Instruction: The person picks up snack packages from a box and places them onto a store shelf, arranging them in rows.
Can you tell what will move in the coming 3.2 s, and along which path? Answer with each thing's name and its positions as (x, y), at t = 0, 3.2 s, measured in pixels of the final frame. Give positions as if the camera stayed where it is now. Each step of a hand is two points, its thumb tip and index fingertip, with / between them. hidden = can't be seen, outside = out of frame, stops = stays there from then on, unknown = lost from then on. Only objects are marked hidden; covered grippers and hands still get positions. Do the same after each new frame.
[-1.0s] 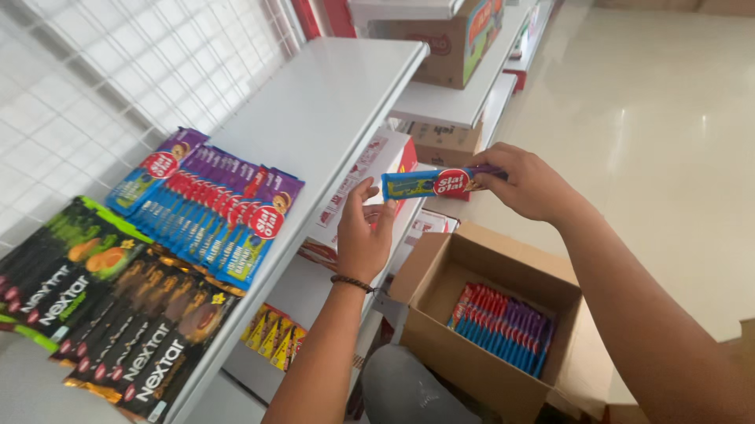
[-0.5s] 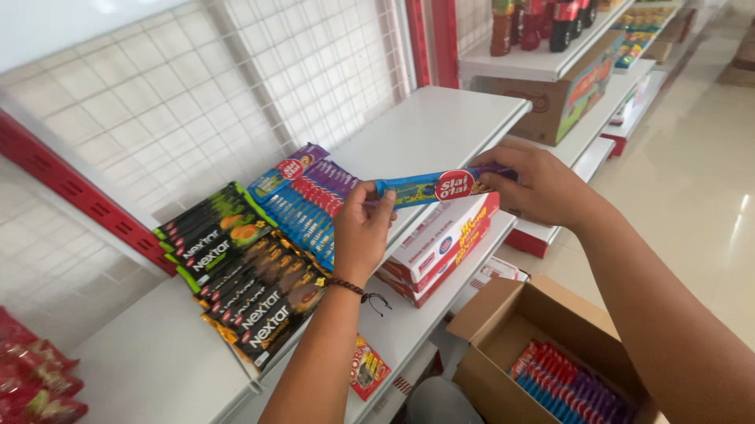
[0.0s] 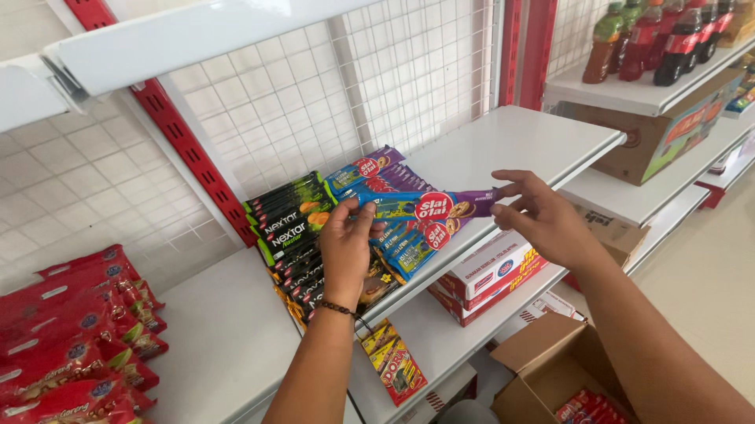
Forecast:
left hand: (369, 206)/(366, 203) outside
right hand: (496, 210)/(496, 176) (604, 400)/(600, 398)

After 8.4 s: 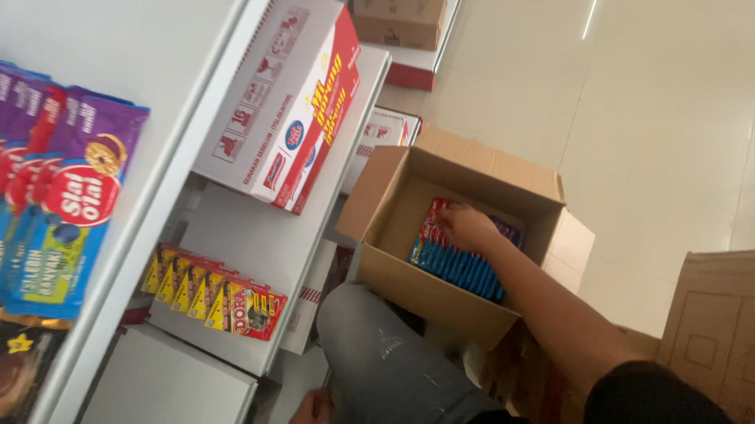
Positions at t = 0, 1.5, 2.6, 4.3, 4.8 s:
red and blue Slai O'lai snack pack: (426, 231) (425, 194) (240, 290) outside outside
left hand: (327, 395)/(332, 401) (376, 305)/(371, 306) (131, 379)/(143, 347) unknown
right hand: (441, 224)/(439, 222) (449, 190)/(443, 182) (337, 271)/(306, 213) outside outside

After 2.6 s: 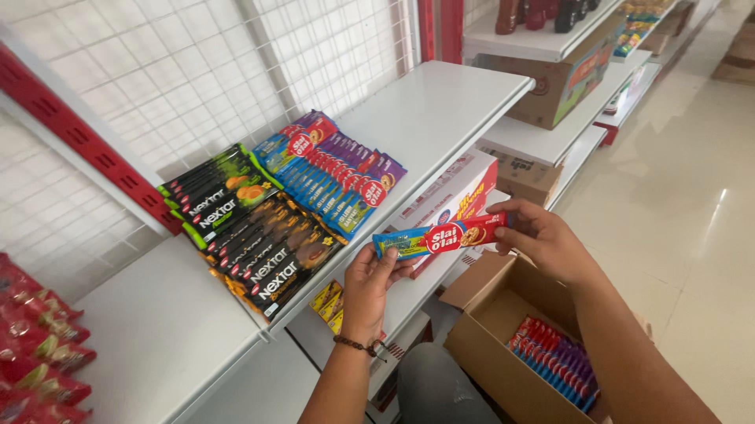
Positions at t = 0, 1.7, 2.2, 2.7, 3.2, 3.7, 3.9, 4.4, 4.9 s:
red and blue Slai O'lai snack pack: (442, 238) (313, 144) stops
right hand: (500, 236)/(492, 209) (314, 129)/(317, 132) (309, 135)/(308, 137) (405, 143)/(401, 141) (548, 274)/(543, 274) (530, 316)/(529, 315) (525, 321)/(525, 322) (525, 332)/(521, 326) (534, 328)/(532, 325)

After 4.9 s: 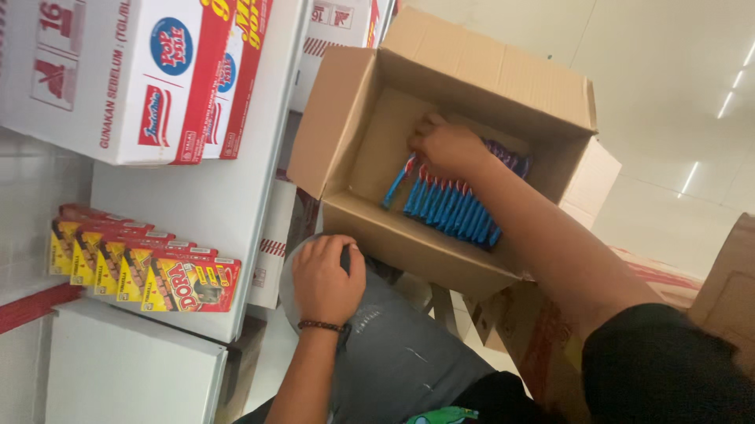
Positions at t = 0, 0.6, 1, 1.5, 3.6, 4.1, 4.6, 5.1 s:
red and blue Slai O'lai snack pack: (402, 175) (410, 104) outside hidden outside outside outside outside
left hand: (352, 248)/(353, 247) (350, 251)/(346, 239) (269, 90)/(204, 6) unknown
right hand: (425, 159)/(422, 150) (459, 75)/(452, 62) outside unknown

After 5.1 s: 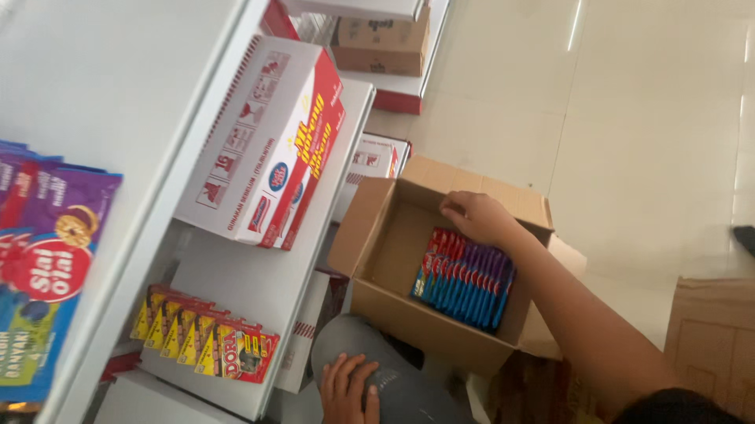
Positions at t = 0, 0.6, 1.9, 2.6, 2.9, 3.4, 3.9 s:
red and blue Slai O'lai snack pack: (426, 264) (424, 273) (438, 179) (384, 142) (312, 123) (85, 188) outside
left hand: (370, 376)/(379, 365) (372, 380)/(377, 364) (362, 329)/(360, 308) (310, 158)/(312, 135) (201, 170)/(210, 140) outside outside
right hand: (447, 211)/(443, 211) (434, 257)/(426, 249) (470, 171)/(461, 168) (440, 122)/(425, 106) (425, 81)/(387, 41) (152, 126)/(98, 93) outside

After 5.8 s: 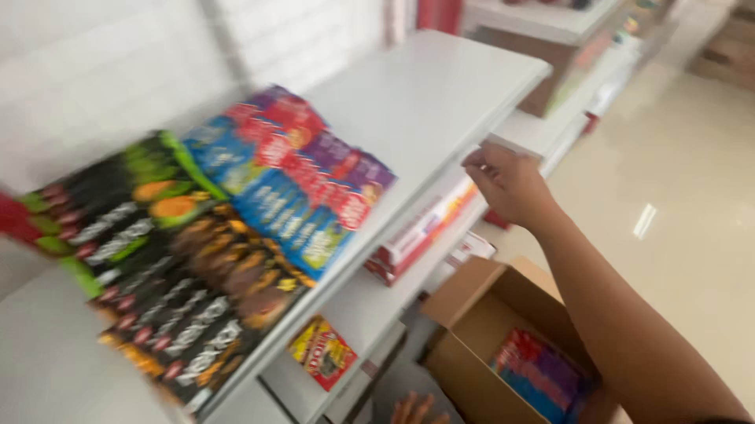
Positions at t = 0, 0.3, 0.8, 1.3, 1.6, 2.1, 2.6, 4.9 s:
red and blue Slai O'lai snack pack: (504, 353) (504, 353) (504, 353) (513, 358) (514, 359) (539, 312) (574, 273) (290, 158)
left hand: (444, 423)/(447, 407) (457, 423)/(460, 413) (470, 375)/(468, 376) (472, 372)/(473, 372) (470, 372)/(472, 372) (467, 373)/(462, 377) (515, 295)/(491, 271) unknown
right hand: (472, 170)/(470, 166) (562, 267)/(554, 268) (528, 355)/(524, 346) (518, 356)/(513, 346) (521, 357)/(514, 346) (552, 320)/(557, 318) (594, 279)/(590, 269) (299, 138)/(290, 138)

